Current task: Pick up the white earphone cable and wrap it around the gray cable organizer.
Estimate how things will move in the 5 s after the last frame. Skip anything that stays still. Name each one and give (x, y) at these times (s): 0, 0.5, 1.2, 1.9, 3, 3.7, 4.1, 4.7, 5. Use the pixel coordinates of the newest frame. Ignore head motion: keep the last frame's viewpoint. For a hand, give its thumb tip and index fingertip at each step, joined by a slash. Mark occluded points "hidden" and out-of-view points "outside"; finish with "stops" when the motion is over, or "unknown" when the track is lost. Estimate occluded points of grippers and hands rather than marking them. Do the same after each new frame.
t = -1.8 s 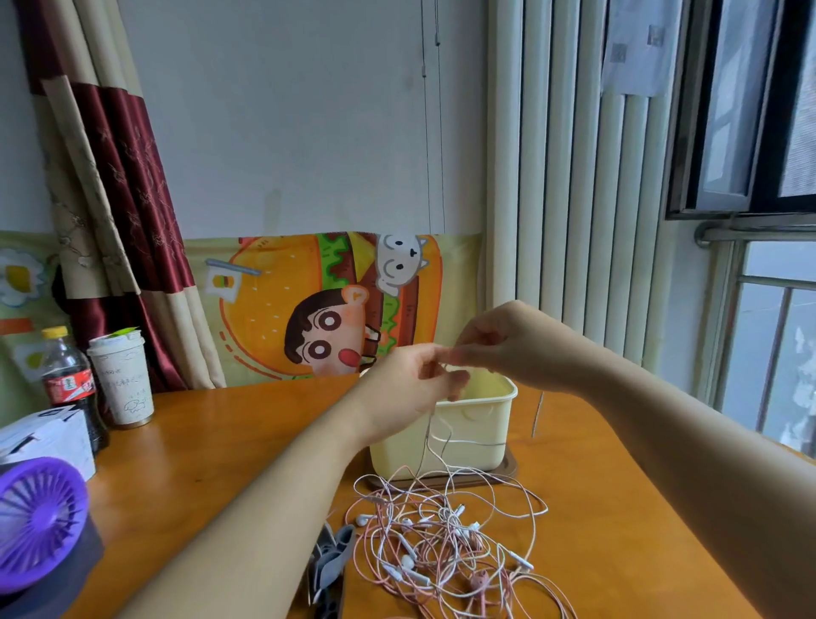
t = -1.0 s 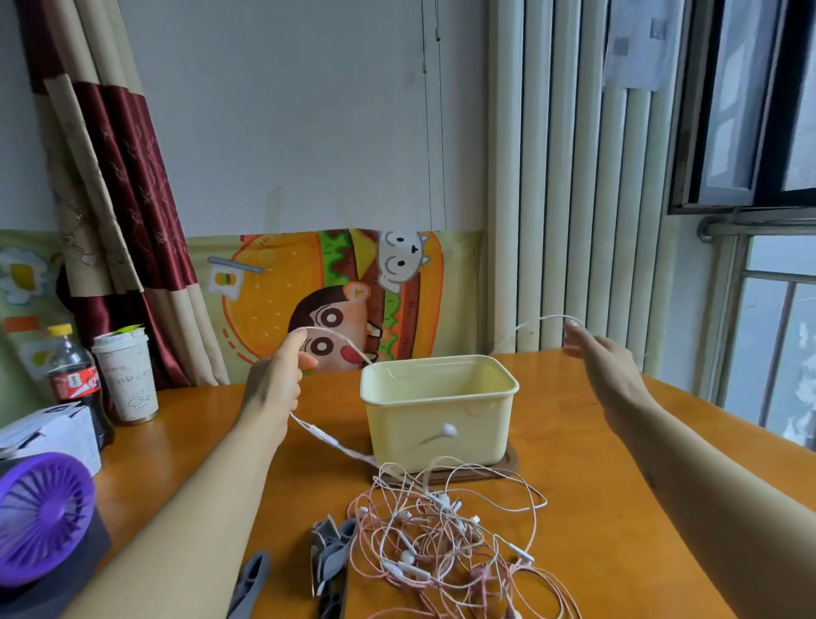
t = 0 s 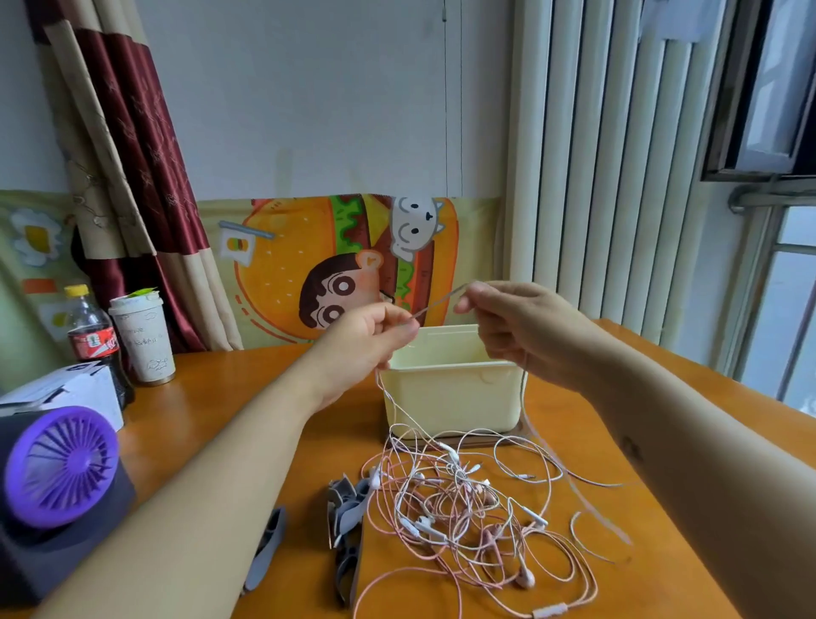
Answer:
white earphone cable: (436, 304) (461, 352) (481, 375) (433, 400) (411, 359) (405, 364) (434, 385) (443, 379) (455, 375)
gray cable organizer: (348, 509) (348, 509) (348, 509) (348, 509) (344, 491) (378, 362) (418, 374) (452, 374) (477, 402)
left hand: (416, 322)/(420, 324) (437, 393)/(441, 407) (434, 322)/(444, 333) (439, 363)/(448, 380) (321, 486)/(363, 481) (394, 338)/(403, 371) (424, 327)/(443, 367) (471, 390)/(454, 378) (481, 402)/(474, 403)
right hand: (469, 283)/(455, 312) (495, 278)/(476, 303) (524, 392)/(539, 405) (411, 421)/(411, 348) (416, 327)/(433, 340) (404, 319)/(412, 324) (418, 341)/(416, 340) (420, 321)/(421, 327) (441, 295)/(446, 306)

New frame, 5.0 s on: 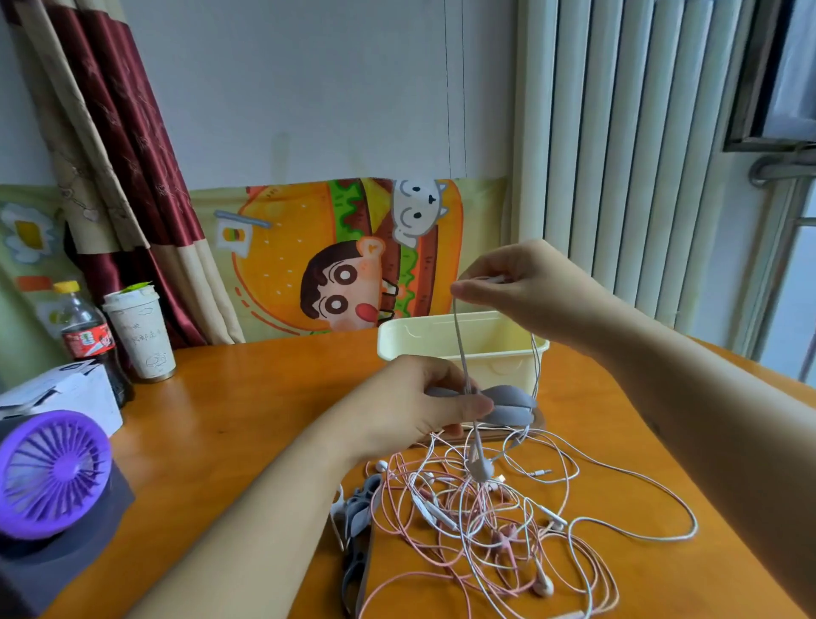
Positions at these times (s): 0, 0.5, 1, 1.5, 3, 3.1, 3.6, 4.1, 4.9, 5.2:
white earphone cable: (464, 370) (460, 383) (439, 366) (413, 352) (431, 352) (430, 351) (430, 359) (460, 420) (444, 382) (422, 352)
gray cable organizer: (491, 403) (468, 389) (430, 343) (407, 339) (429, 341) (428, 339) (427, 342) (465, 408) (444, 366) (420, 333)
left hand: (494, 400)/(486, 401) (476, 393)/(477, 392) (427, 340)/(437, 348) (400, 337)/(418, 345) (430, 336)/(442, 333) (430, 335)/(442, 335) (434, 342)/(444, 342) (469, 413)/(481, 420) (453, 379)/(445, 349) (420, 338)/(429, 329)
right hand: (447, 283)/(453, 295) (463, 307)/(465, 321) (444, 352)/(452, 355) (416, 359)/(420, 361) (439, 359)/(451, 354) (439, 357)/(451, 353) (443, 362)/(448, 362) (437, 364)/(416, 382) (435, 374)/(441, 383) (431, 358)/(424, 349)

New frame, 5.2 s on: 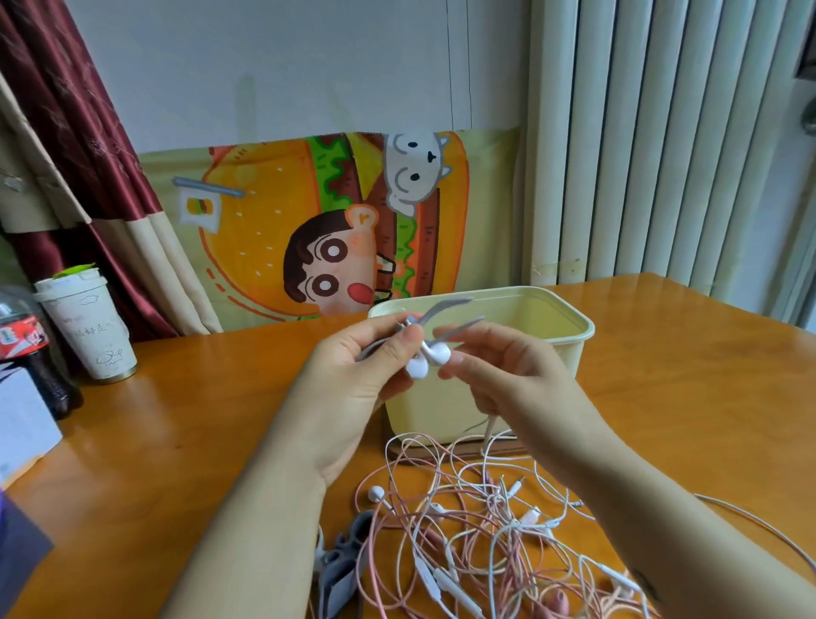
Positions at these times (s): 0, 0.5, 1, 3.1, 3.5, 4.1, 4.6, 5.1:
white earphone cable: (425, 350) (443, 342) (447, 344) (443, 290) (416, 317) (533, 391) (411, 296) (461, 349)
gray cable organizer: (421, 327) (432, 332) (434, 340) hidden (403, 316) (532, 375) (402, 299) (450, 342)
right hand: (438, 357)/(428, 344) (432, 360)/(443, 336) (442, 363)/(450, 337) (459, 342)/(439, 387) (436, 361)/(425, 396) (525, 282)/(533, 340) (435, 345)/(420, 379) (476, 337)/(458, 349)

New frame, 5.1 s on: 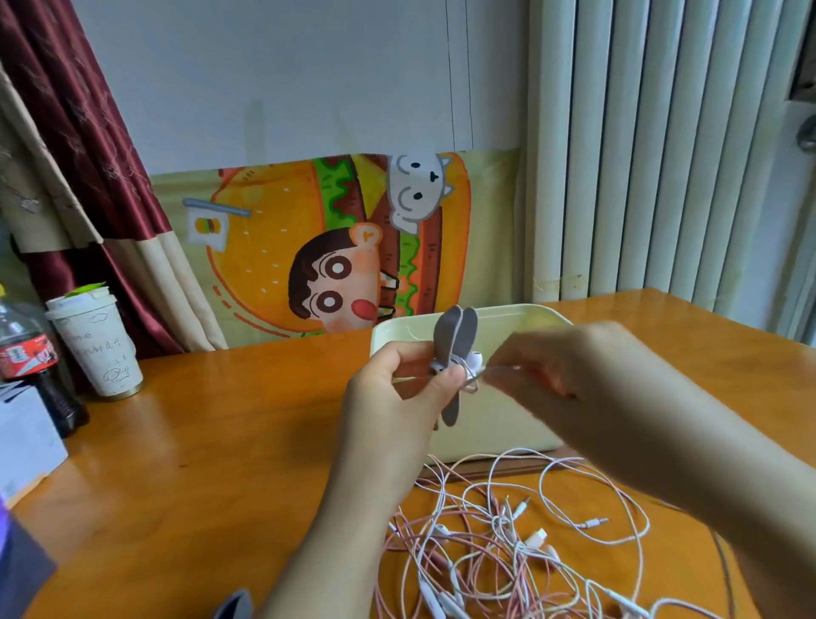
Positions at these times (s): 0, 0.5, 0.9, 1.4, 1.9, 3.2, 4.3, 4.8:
white earphone cable: (464, 370) (507, 421) (441, 338) (430, 343) (421, 346) (523, 381) (364, 316) (425, 361)
gray cable organizer: (453, 362) (502, 410) (432, 343) (420, 346) (411, 348) (514, 377) (359, 323) (412, 358)
left hand: (460, 359)/(453, 343) (506, 411)/(509, 383) (429, 342)/(453, 328) (419, 339)/(443, 331) (411, 347)/(431, 338) (523, 388)/(522, 353) (346, 321)/(356, 320) (416, 356)/(413, 340)
right hand: (478, 359)/(461, 371) (515, 338)/(509, 338) (448, 368)/(447, 412) (443, 408)/(444, 439) (471, 387)/(464, 428) (505, 314)/(465, 331) (444, 414)/(437, 454) (460, 390)/(448, 426)

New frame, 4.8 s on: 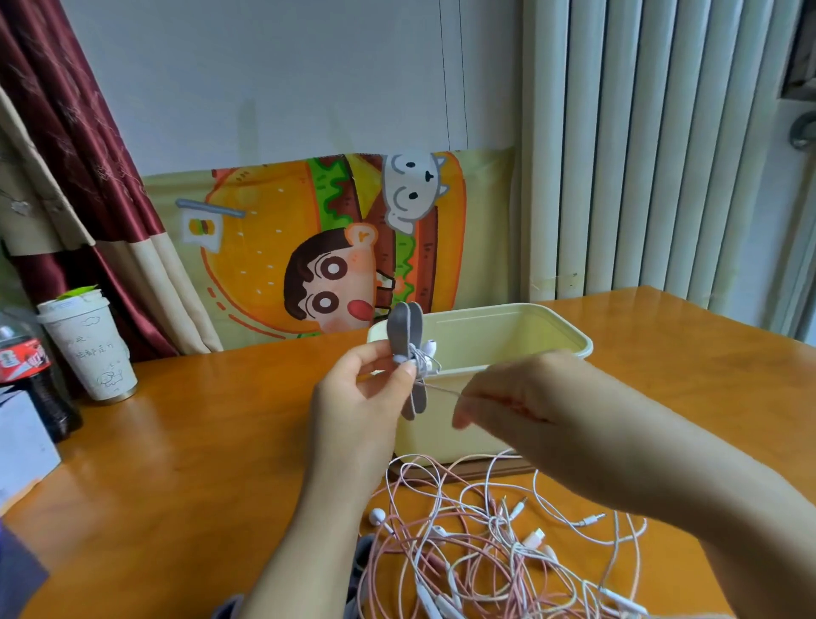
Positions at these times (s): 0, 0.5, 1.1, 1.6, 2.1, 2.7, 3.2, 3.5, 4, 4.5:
white earphone cable: (421, 361) (496, 411) (442, 336) (417, 341) (438, 374) (503, 410) (474, 365) (420, 341) (460, 395) (519, 440)
gray cable organizer: (408, 359) (486, 403) (433, 338) (410, 343) (426, 371) (492, 401) (463, 359) (412, 345) (457, 393) (514, 428)
left hand: (411, 356)/(408, 340) (479, 412)/(485, 383) (425, 347)/(437, 323) (399, 347)/(422, 336) (433, 366)/(432, 355) (486, 403)/(491, 375) (458, 371)/(470, 342) (412, 353)/(424, 329) (456, 397)/(462, 375) (497, 442)/(515, 406)
right hand: (456, 391)/(444, 427) (518, 311)/(520, 334) (451, 368)/(437, 419) (456, 393)/(440, 411) (477, 360)/(460, 377) (502, 327)/(500, 332) (475, 363)/(463, 407) (454, 395)/(425, 403) (455, 391)/(455, 413) (530, 324)/(515, 324)

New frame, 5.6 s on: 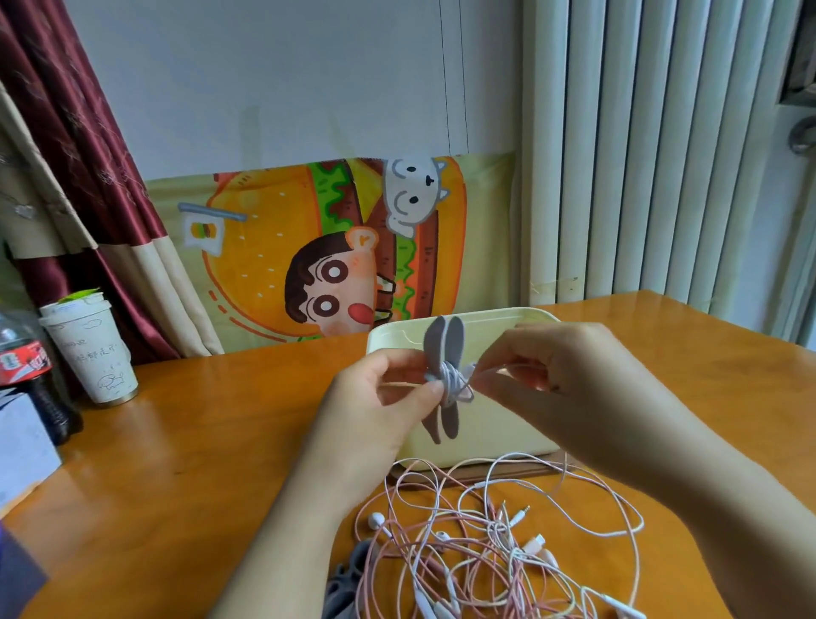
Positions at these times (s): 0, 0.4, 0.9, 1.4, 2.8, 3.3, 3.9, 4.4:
white earphone cable: (453, 382) (506, 448) (407, 344) (455, 399) (424, 353) (505, 424) (523, 420) (469, 372)
gray cable organizer: (444, 378) (501, 434) (400, 349) (447, 397) (417, 353) (496, 416) (515, 414) (462, 368)
left hand: (440, 381)/(443, 358) (494, 451)/(503, 416) (398, 352)/(402, 341) (448, 394)/(448, 376) (411, 363)/(416, 343) (493, 424)/(498, 396) (500, 421)/(516, 384) (469, 375)/(473, 344)
right hand: (468, 377)/(460, 381) (509, 348)/(503, 354) (439, 396)/(428, 414) (465, 387)/(452, 402) (452, 399)/(451, 417) (497, 341)/(495, 350) (519, 315)/(503, 338) (468, 371)/(466, 397)

